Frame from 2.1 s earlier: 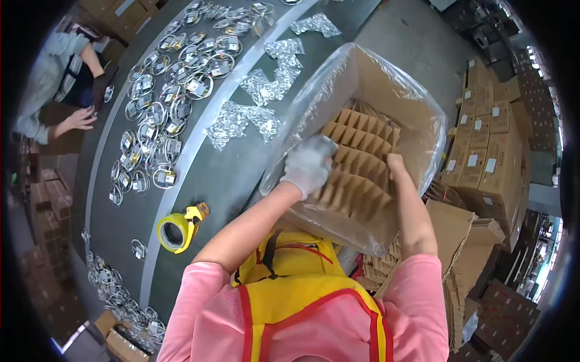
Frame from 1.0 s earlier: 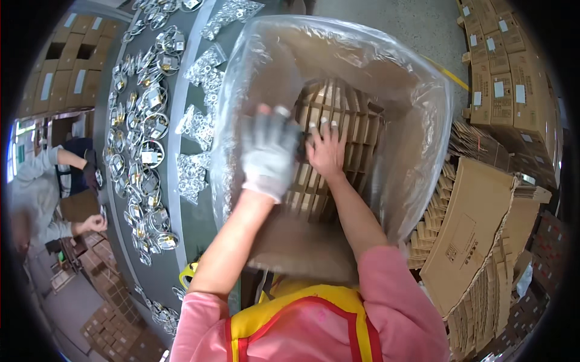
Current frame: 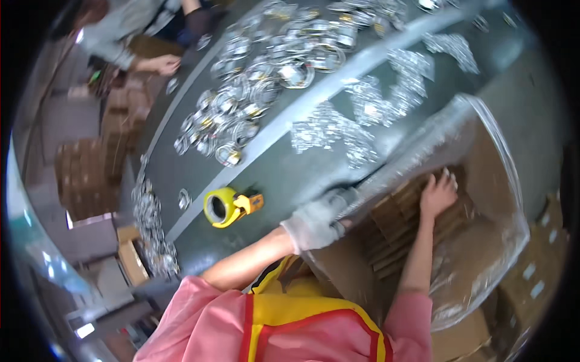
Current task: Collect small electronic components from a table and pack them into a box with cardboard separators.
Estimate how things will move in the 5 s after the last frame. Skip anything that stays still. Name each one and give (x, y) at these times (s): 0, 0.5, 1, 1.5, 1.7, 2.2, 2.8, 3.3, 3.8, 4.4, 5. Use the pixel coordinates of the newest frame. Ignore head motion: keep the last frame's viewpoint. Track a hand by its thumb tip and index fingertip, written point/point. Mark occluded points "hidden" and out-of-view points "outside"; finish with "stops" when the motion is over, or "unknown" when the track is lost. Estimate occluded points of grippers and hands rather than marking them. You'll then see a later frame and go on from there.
grey module with coiled wire: hidden (185, 139) (204, 149) (166, 185) (161, 188) stops
grey module with coiled wire: hidden hidden (220, 159) (182, 174) (188, 189) stops
grey module with coiled wire: hidden hidden hidden (203, 128) (203, 128) (202, 152) (206, 148) stops
grey module with coiled wire: hidden hidden hidden (136, 179) (137, 184) (137, 184) (147, 173) (144, 180) (142, 178) (133, 171) (149, 174)
grey module with coiled wire: hidden hidden hidden hidden (188, 181) (176, 185) (183, 183) (181, 182) (174, 187) (174, 187) hidden
left hand: (347, 222)/(354, 190) (230, 169)/(217, 156) (202, 144)/(201, 140) (172, 187)/(166, 183) (188, 183)/(179, 175) (188, 185)/(173, 178) (187, 181)/(179, 174) (196, 178)/(186, 175) (177, 177)/(176, 170) (184, 170)/(180, 162) (193, 175)/(178, 167)
right hand: (437, 175)/(448, 168) (505, 111)/(512, 100) (240, 124)/(247, 123) (191, 158)/(200, 145) (204, 137)/(207, 131) (216, 154)/(204, 145) (197, 163)/(193, 161) (190, 169)/(190, 165) (190, 161)/(189, 159) (180, 147)/(182, 150) (205, 168)/(208, 163)

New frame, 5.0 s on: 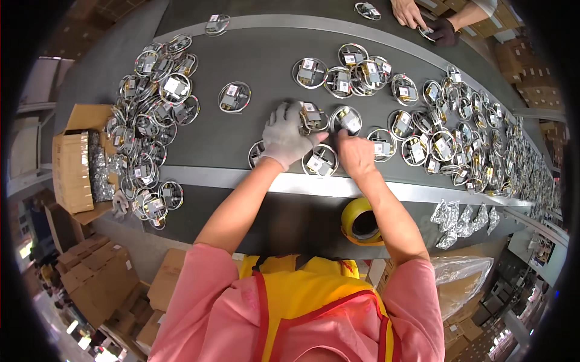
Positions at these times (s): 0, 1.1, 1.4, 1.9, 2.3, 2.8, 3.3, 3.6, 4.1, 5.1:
bunch of wire-coiled components: hidden hidden hidden hidden hidden hidden hidden hidden (267, 152) (208, 121)
bunch of wire-coiled components: hidden hidden hidden hidden hidden hidden (295, 133) (320, 103) (311, 104) (276, 108)
grey module with coiled wire: (345, 120) (360, 96) (373, 96) (376, 91) (364, 88) (327, 87) (275, 105) (267, 116) (278, 115) (278, 115)
left hand: (316, 135)/(298, 102) (328, 131)/(328, 117) (330, 113)/(318, 91) (352, 93)/(345, 82) (345, 92)/(339, 79) (312, 89)/(307, 77) (271, 104)/(270, 93) (265, 109)/(263, 98) (265, 143)/(255, 133) (223, 127)/(223, 122)
right hand: (336, 141)/(344, 141) (356, 98)/(357, 96) (359, 98)/(363, 94) (361, 91)/(365, 85) (358, 90)/(361, 79) (341, 92)/(346, 83) (297, 129)/(303, 115) (321, 102)/(320, 105) (313, 120)/(308, 106) (284, 130)/(280, 121)

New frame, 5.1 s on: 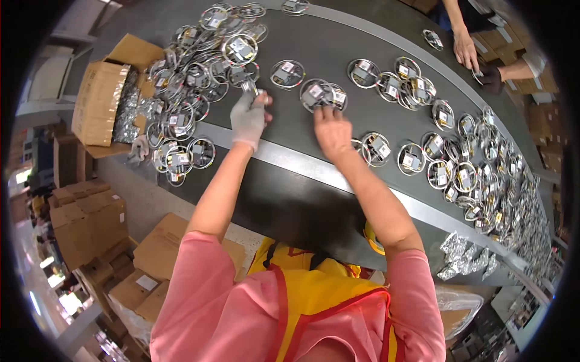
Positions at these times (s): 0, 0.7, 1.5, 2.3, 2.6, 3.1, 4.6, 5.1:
bunch of wire-coiled components: (251, 91) (353, 118) (321, 119) (364, 69) (355, 62) (363, 61) (448, 321) (432, 290)
bunch of wire-coiled components: (319, 96) (373, 139) (414, 143) (422, 101) (411, 122) (444, 115) (426, 319) (414, 310)
left hand: (264, 100)/(265, 96) (347, 138)/(345, 130) (302, 134)/(306, 127) (349, 89)/(350, 84) (338, 80)/(337, 76) (356, 76)/(355, 73) (433, 309)/(436, 304) (420, 286)/(420, 280)
right hand: (321, 119)/(320, 109) (369, 163)/(369, 156) (391, 164)/(403, 151) (412, 105)/(420, 108) (393, 142)/(399, 135) (425, 127)/(431, 124) (426, 313)/(424, 313) (413, 297)/(411, 298)

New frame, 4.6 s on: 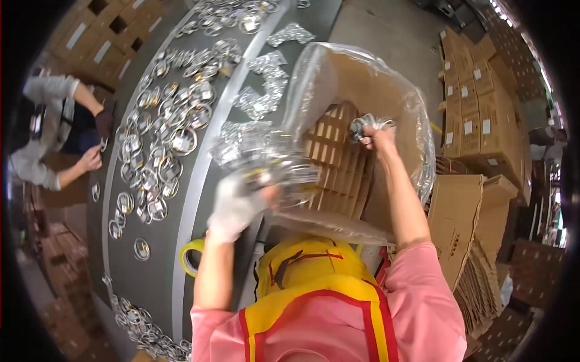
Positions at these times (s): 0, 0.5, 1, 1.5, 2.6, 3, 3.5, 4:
clear plastic box liner: (353, 136) (353, 136) (353, 136) (353, 136) (353, 136) (353, 136) (374, 94) (359, 113)
bunch of wire-coiled components: (276, 170) (327, 125) (331, 125) (336, 128) (334, 130) (330, 127) (330, 118) (330, 118)
bunch of wire-coiled components: (370, 128) (367, 139) (362, 139) (365, 145) (360, 141) (363, 139) stops
left hand: (273, 190)/(273, 181) (330, 137)/(324, 137) (319, 126)/(324, 132) (309, 123)/(314, 128) (320, 134)/(315, 134) (313, 129)/(307, 121) (338, 58)/(333, 47) (328, 63)/(327, 62)
right hand: (365, 126)/(368, 127) (353, 139)/(357, 140) (357, 147)/(356, 146) (370, 152)/(372, 154) (369, 145)/(378, 141) (339, 139)/(343, 132) (336, 127)/(336, 125) (413, 89)/(418, 97)

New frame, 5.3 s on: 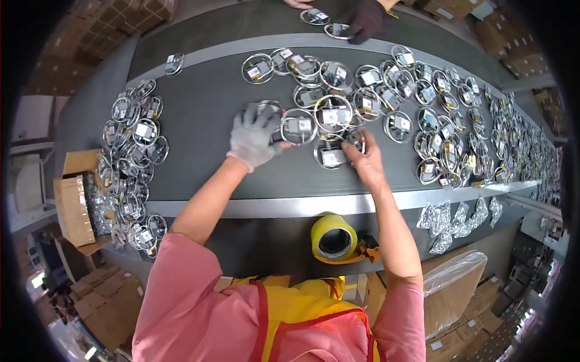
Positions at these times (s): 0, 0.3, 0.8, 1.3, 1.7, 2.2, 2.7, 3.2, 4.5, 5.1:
bunch of wire-coiled components: hidden hidden hidden hidden hidden hidden (356, 187) (264, 183) (197, 138) (205, 138)
bunch of wire-coiled components: hidden hidden hidden hidden (373, 165) (378, 179) (385, 166) (283, 110) (332, 128) (299, 140)
grey module with coiled wire: (333, 152) (343, 155) (368, 150) (368, 150) hidden hidden hidden hidden hidden hidden
grey module with coiled wire: (272, 131) (236, 151) (216, 152) (226, 166) (226, 166) (226, 166) (226, 166) (226, 166) hidden hidden
grey module with coiled wire: (333, 114) (333, 114) (333, 114) (306, 104) (324, 136) (311, 123) (273, 146) (273, 146) (273, 146) hidden
left hand: (286, 145)/(279, 116) (248, 152)/(237, 131) (224, 160)/(219, 154) (295, 133)/(300, 116) (311, 151)/(315, 134) (326, 153)/(337, 133) (344, 197)/(359, 185) (254, 203)/(259, 193) (203, 149)/(204, 146) (217, 149)/(218, 147)
right hand: (345, 146)/(357, 132) (346, 153)/(352, 143) (321, 147)/(319, 135) (325, 155)/(319, 146) (369, 187)/(371, 185) (374, 198)/(379, 196) (379, 176)/(376, 182) (307, 118)/(297, 112) (329, 147)/(334, 144) (302, 161)/(302, 153)

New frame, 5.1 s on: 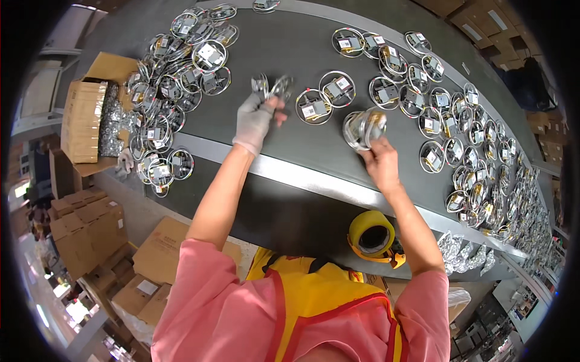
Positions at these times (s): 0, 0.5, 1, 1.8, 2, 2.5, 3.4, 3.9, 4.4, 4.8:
bunch of wire-coiled components: (272, 89) (297, 75) (284, 106) (340, 86) (324, 111) (288, 96) (352, 155) (298, 101) (337, 114) (331, 5)
bunch of wire-coiled components: (364, 128) (341, 90) (363, 104) (388, 100) (372, 105) (361, 97) (395, 103) (443, 124) (409, 150) (389, 158)
left hand: (281, 104)/(281, 102) (305, 99)/(297, 91) (295, 124)/(286, 123) (352, 107)/(344, 105) (333, 119)/(325, 120) (294, 101)/(289, 101) (329, 165)/(336, 157) (298, 107)/(294, 110) (328, 133)/(329, 124) (334, 22)/(326, 14)
right hand: (360, 148)/(363, 142) (336, 112)/(335, 102) (370, 108)/(372, 105) (373, 123)/(382, 121) (363, 129)/(366, 120) (342, 119)/(354, 118) (385, 112)/(387, 116) (433, 132)/(434, 135) (399, 171)/(405, 168) (383, 177)/(384, 166)

